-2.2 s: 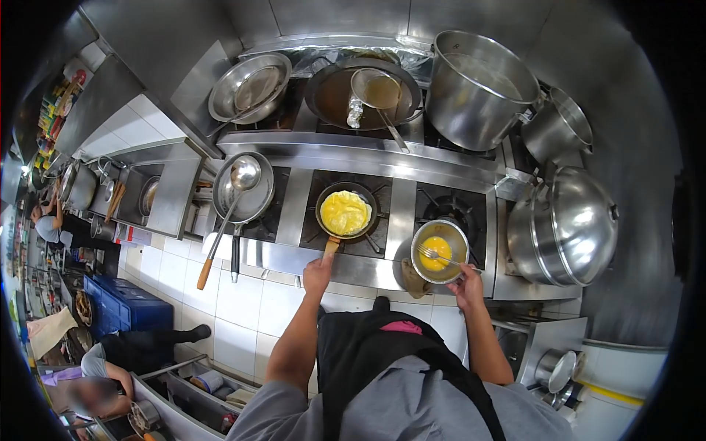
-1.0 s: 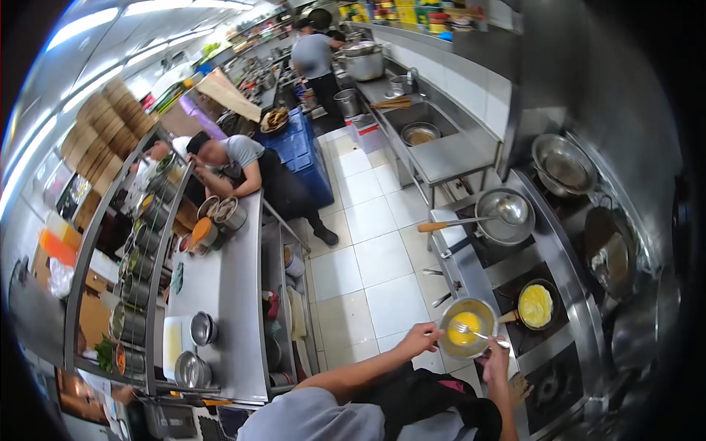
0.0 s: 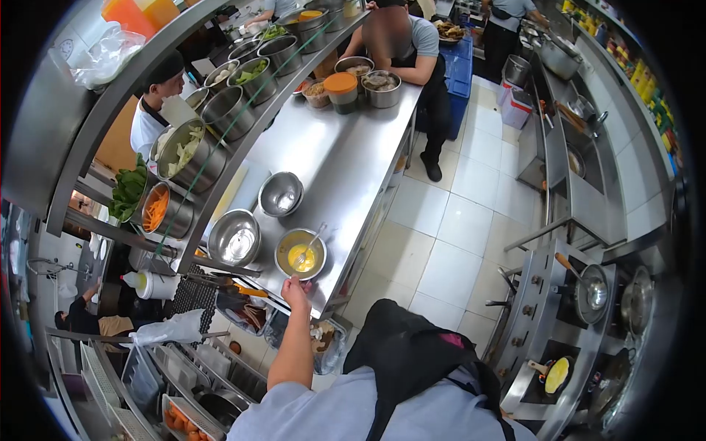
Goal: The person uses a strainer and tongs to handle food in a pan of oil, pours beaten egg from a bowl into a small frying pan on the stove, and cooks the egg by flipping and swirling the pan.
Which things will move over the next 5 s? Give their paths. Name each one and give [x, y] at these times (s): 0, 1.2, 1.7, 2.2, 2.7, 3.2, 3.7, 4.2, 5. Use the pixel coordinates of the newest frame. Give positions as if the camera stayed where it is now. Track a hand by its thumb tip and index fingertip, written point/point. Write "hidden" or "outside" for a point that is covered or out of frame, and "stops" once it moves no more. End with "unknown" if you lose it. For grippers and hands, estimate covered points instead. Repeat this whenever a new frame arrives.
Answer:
left hand: [295, 274]/[298, 280] [384, 272]/[378, 277] [427, 286]/[422, 284] [431, 282]/[430, 279] [427, 286]/[426, 283] [423, 288]/[422, 287] [426, 291]/[425, 290] [423, 294]/[421, 292] [443, 307]/[441, 306]
right hand: [467, 366]/[469, 367] [495, 374]/[492, 372] [540, 361]/[534, 354] [541, 380]/[531, 379] [538, 383]/[526, 384] [545, 385]/[536, 386] [536, 388]/[527, 379] [475, 401]/[463, 398] [552, 387]/[542, 387]

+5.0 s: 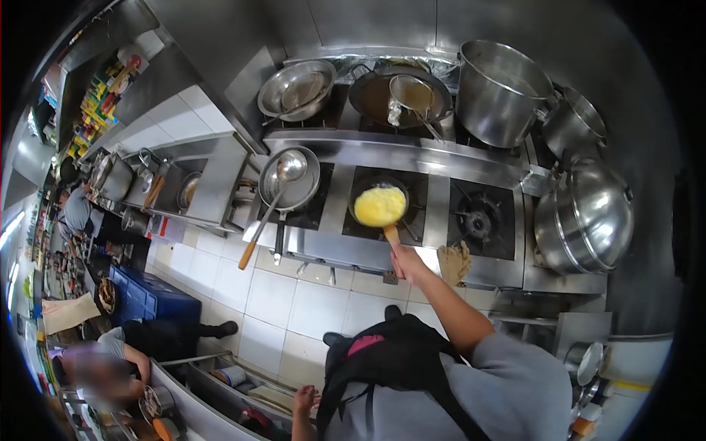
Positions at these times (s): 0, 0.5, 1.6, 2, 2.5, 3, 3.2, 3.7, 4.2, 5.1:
steel ladle with wooden handle: [274, 202] [274, 202] [274, 202] [274, 202] [274, 202] [274, 202] [274, 202] [277, 195] [350, 205] [348, 207]
left hand: [313, 387]/[313, 386] [308, 384]/[310, 384] [312, 392]/[314, 392] [309, 369]/[311, 370] [315, 383]/[316, 383] [316, 352]/[317, 353] [263, 274]/[260, 268] [259, 243]/[257, 247] [319, 255]/[317, 232] [311, 254]/[314, 231]
right hand: [392, 237]/[392, 255] [394, 238]/[392, 255] [393, 238]/[391, 251] [387, 244]/[382, 255] [398, 256]/[392, 267] [412, 288]/[410, 297] [417, 290]/[417, 296] [447, 345]/[446, 348] [453, 311]/[452, 313] [456, 330]/[454, 332]

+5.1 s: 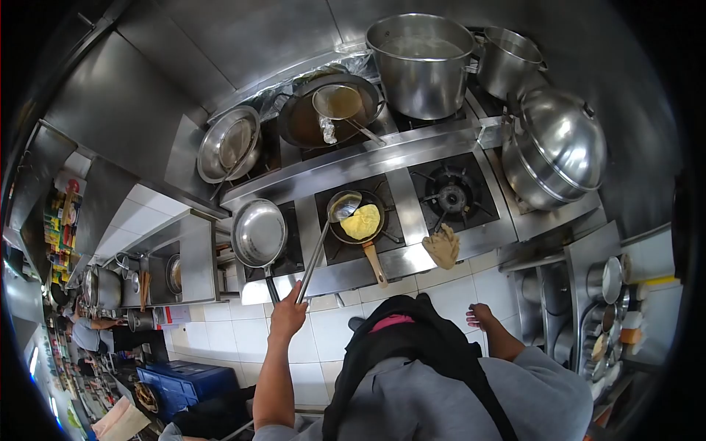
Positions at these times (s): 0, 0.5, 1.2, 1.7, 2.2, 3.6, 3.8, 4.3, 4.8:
left hand: [305, 305]/[298, 282] [299, 298]/[294, 275] [284, 291]/[283, 268] [297, 299]/[293, 276] [313, 304]/[304, 280] [318, 310]/[309, 290] [319, 310]/[309, 288] [311, 302]/[301, 281] [313, 302]/[305, 282]

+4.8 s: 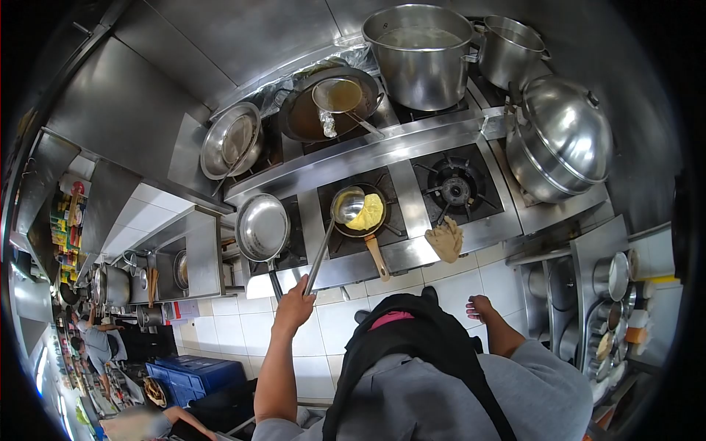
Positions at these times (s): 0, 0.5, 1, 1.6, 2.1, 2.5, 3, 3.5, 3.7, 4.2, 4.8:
small black frying pan with wooden handle: [360, 211] [360, 211] [360, 211] [360, 211] [360, 211] [360, 211] [360, 211] [360, 211] [352, 225] [356, 229] [318, 216]
steel ladle with wooden handle: [324, 241] [322, 239] [327, 242] [321, 239] [279, 245] [281, 257] [270, 254] stops
yellow omelette: [368, 213] [366, 213] [370, 211] [364, 211] [360, 212] [360, 212] [360, 212] [360, 212] [351, 226] [358, 232] [317, 221]
left hand: [312, 296]/[304, 275] [310, 297]/[302, 275] [311, 301]/[303, 280] [307, 297]/[299, 276] [299, 295]/[298, 289] [289, 276]/[295, 275] [287, 281]/[291, 281] [288, 337]/[294, 333] [334, 382]/[342, 384] [371, 397]/[373, 395] [356, 403]/[357, 399]

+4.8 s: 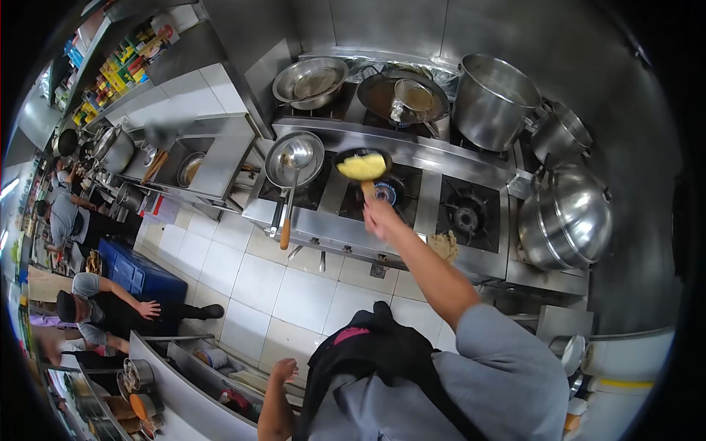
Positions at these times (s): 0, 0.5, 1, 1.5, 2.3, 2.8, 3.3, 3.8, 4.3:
small black frying pan with wooden handle: [363, 164] [372, 187] [318, 203] [175, 341] outside outside outside [250, 262] [368, 183]
steel egg mixing bowl: outside outside outside outside outside outside outside [327, 282] [411, 192]
metal fork: outside outside outside outside outside outside [247, 434] [337, 267] [428, 191]
yellow omelette: [362, 166] [369, 193] [316, 205] [174, 347] outside stops
left hand: [293, 361]/[294, 358] [298, 373]/[299, 371] [302, 342]/[304, 337] [227, 364]/[236, 358] outside outside outside [270, 319]/[276, 328] [362, 221]/[362, 235]
right hand: [366, 196]/[368, 210] [378, 234]/[374, 249] [352, 269]/[355, 282] [241, 355]/[253, 368] [248, 391]/[256, 392] outside [245, 432]/[248, 428] [339, 264]/[343, 260] [431, 188]/[435, 191]

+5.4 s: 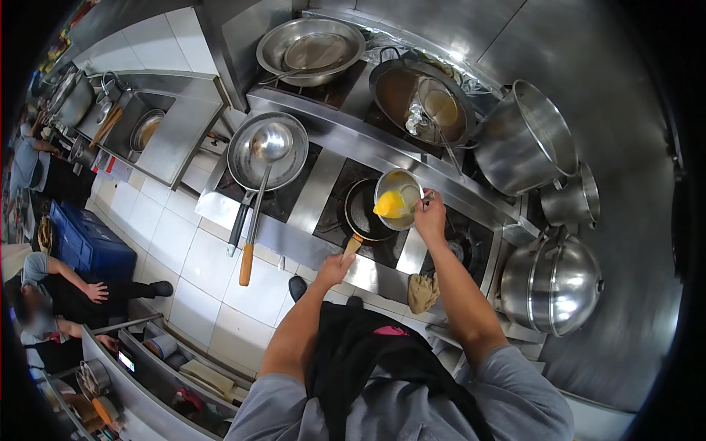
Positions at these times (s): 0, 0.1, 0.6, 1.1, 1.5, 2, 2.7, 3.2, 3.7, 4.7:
steel egg mixing bowl: [398, 200] [398, 199] [398, 194] [396, 190] [407, 205] [381, 198] [159, 150] stops
metal fork: [417, 203] [417, 202] [418, 194] [416, 192] [420, 220] [389, 216] [166, 155] [163, 143] stops
left hand: [354, 256]/[347, 267] [354, 256]/[348, 266] [352, 256]/[345, 267] [348, 261]/[343, 269] [323, 278]/[320, 273] [270, 356]/[275, 364] [193, 351]/[200, 351] [212, 366]/[219, 368] [242, 372]/[246, 373] [248, 369]/[250, 370]
right hand: [420, 201]/[426, 194] [419, 199]/[425, 193] [419, 194]/[425, 186] [418, 191]/[424, 180] [424, 215]/[424, 215] [401, 211]/[399, 209] [175, 146]/[180, 147] [171, 148]/[186, 155] [313, 251]/[312, 248] [348, 257]/[341, 272]

